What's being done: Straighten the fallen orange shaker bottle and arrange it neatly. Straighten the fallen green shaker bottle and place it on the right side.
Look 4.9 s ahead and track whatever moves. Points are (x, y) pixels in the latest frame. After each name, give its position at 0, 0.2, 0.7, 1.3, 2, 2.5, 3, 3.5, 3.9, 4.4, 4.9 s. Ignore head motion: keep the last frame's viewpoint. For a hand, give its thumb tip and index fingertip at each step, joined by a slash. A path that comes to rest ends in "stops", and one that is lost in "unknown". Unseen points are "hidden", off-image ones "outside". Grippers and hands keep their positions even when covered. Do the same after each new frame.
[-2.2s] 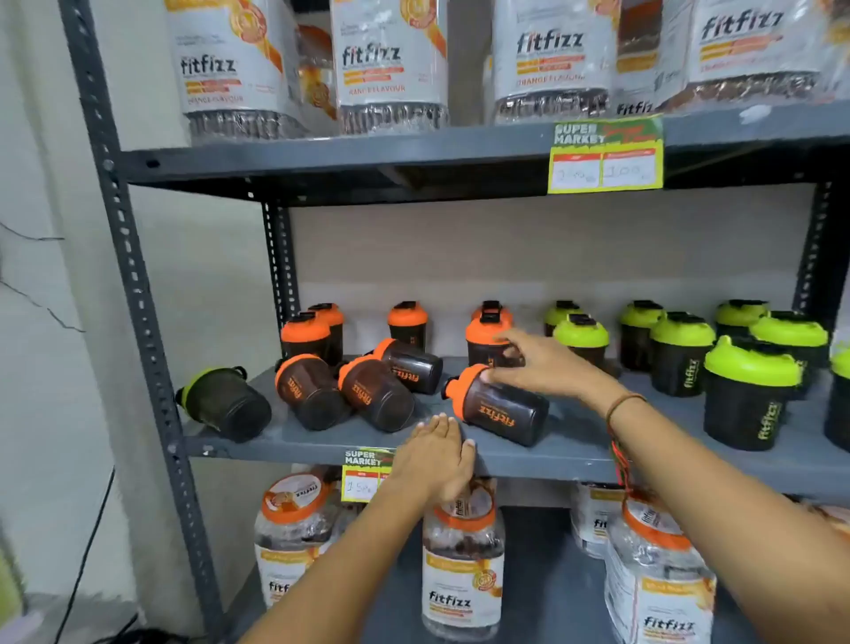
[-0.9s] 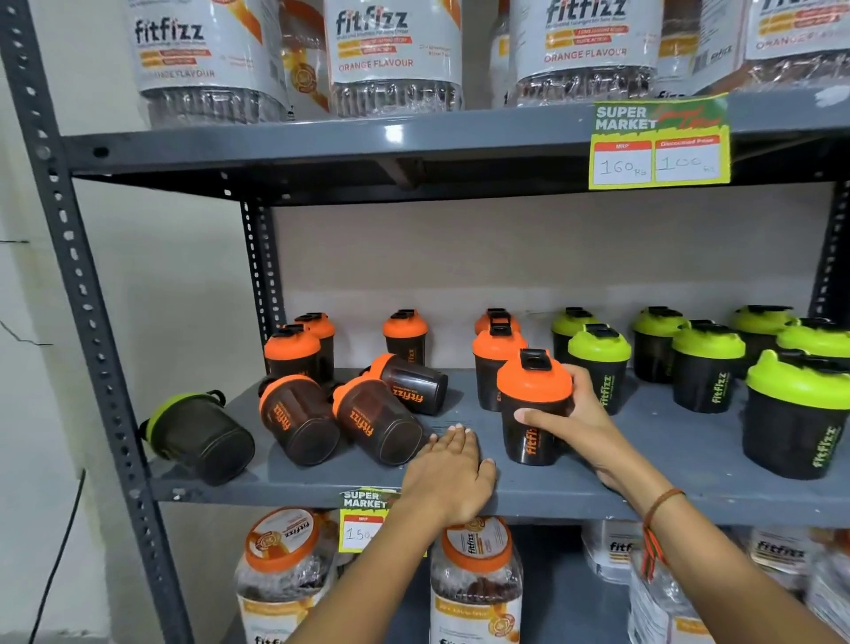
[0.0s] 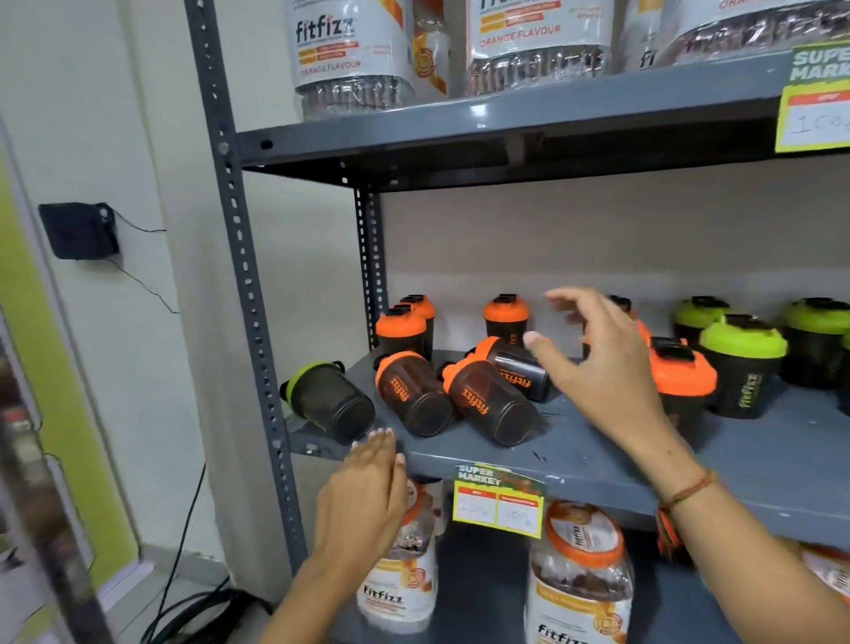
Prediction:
orange-lidded black shaker bottle: (490, 400) (490, 401) (506, 386) (503, 399) (495, 396) stops
orange-lidded black shaker bottle: (514, 368) (514, 368) (514, 368) (514, 368) (514, 368) (495, 333) (500, 340) (477, 342) stops
green-lidded black shaker bottle: (328, 401) (328, 401) (328, 401) (328, 401) (328, 401) (328, 401) (328, 401) (328, 401) (328, 401) (354, 389) (349, 384)
left hand: (402, 458)/(395, 434) (415, 440)/(406, 429) (427, 429)/(410, 407) (426, 431)/(409, 410) (426, 431)/(412, 410) (426, 449)/(406, 446) (428, 429)/(413, 406) (431, 432)/(409, 419) (305, 462)/(311, 445) (343, 425)/(331, 401) (347, 425)/(336, 401)
right hand: (531, 334)/(546, 298) (466, 374)/(501, 351) (477, 380)/(503, 364) (485, 420)/(515, 354) (473, 335)/(482, 315) (471, 343)/(487, 306) (484, 353)/(510, 305) (476, 283)/(500, 245) (344, 316)/(361, 273) (315, 387)/(349, 353) (315, 388)/(343, 351)

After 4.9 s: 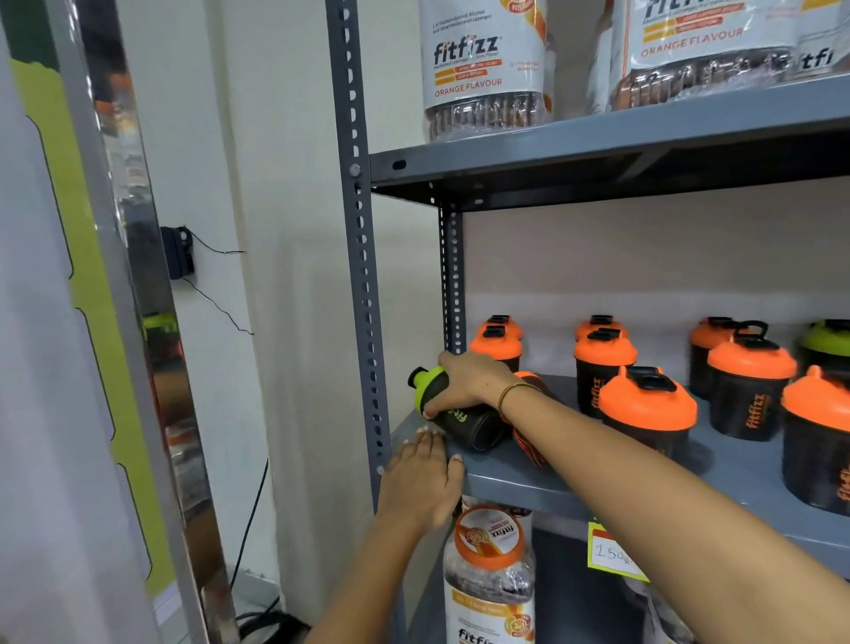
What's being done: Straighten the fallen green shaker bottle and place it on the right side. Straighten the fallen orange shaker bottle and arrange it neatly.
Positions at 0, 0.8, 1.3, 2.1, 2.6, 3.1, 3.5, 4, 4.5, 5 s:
orange-lidded black shaker bottle: (647, 414) (647, 414) (647, 414) (647, 414) (647, 414) (647, 414) (647, 414) (647, 414) (643, 435) (620, 423)
green-lidded black shaker bottle: (458, 409) (829, 291) outside outside stops
orange-lidded black shaker bottle: (531, 388) (531, 388) (531, 388) (531, 388) (528, 418) (505, 375) (495, 406) (502, 415) (499, 410) (495, 405)
left hand: (458, 453)/(438, 427) (480, 451)/(468, 444) (483, 457)/(476, 461) (482, 449)/(463, 429) (482, 452)/(460, 431) (467, 449)/(451, 425) (463, 451)/(449, 426) (465, 451)/(448, 425) (525, 456)/(485, 415) (512, 451)/(490, 417)
right hand: (424, 413)/(444, 373) (784, 274)/outside outside (758, 254)/(776, 222) (483, 413)/(523, 384) (474, 366)/(510, 333) (463, 400)/(515, 363) (496, 422)/(554, 342) (619, 480)/(650, 425) (596, 463)/(628, 415)

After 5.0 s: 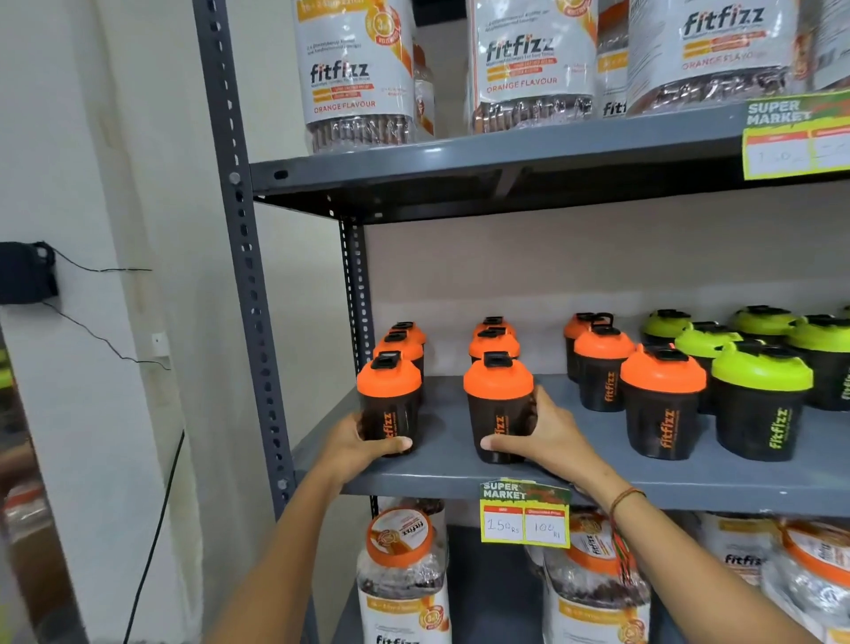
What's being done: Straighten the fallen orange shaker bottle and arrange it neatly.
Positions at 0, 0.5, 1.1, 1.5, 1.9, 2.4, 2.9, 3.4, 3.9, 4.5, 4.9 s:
orange-lidded black shaker bottle: (661, 402) (661, 402) (661, 402) (660, 399) (641, 405) (639, 408) (634, 413) stops
left hand: (411, 446)/(391, 417) (413, 448)/(391, 416) (559, 465)/(474, 395) (531, 443)/(489, 413) (554, 433)/(495, 411) (554, 436)/(499, 412) (487, 455)/(487, 422) (484, 443)/(471, 418) (482, 441)/(471, 416) (481, 440)/(471, 416) (468, 411)/(452, 390)
right hand: (480, 444)/(509, 400) (482, 443)/(513, 401) (666, 423)/(731, 393) (639, 435)/(684, 400) (621, 440)/(664, 415) (623, 445)/(661, 414) (656, 394)/(686, 359) (499, 298)/(505, 284) (483, 345)/(484, 329) (480, 335)/(486, 305) (574, 257)/(583, 223)

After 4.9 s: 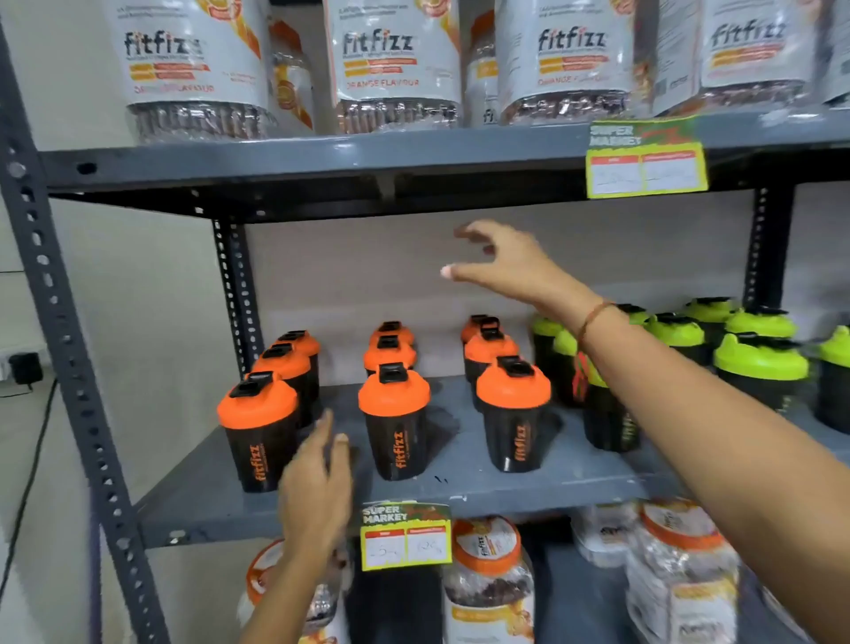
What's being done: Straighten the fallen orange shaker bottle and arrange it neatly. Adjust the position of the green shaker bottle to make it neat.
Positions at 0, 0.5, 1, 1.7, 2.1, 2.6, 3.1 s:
green-lidded black shaker bottle: (611, 405) (611, 405) (618, 395) (648, 399) (634, 400) stops
green-lidded black shaker bottle: (760, 372) (760, 372) (765, 388) (798, 390) (828, 383) stops
left hand: (343, 435)/(330, 411) (658, 468)/(599, 403) (666, 432)/(598, 406) (698, 440)/(636, 410) (636, 449)/(586, 409) (608, 443)/(582, 419) (608, 442)/(583, 417)
right hand: (444, 269)/(456, 233) (745, 338)/(815, 296) (742, 420)/(754, 379) (747, 424)/(762, 387) (784, 390)/(798, 343) (600, 305)/(597, 289) (580, 355)/(574, 328)

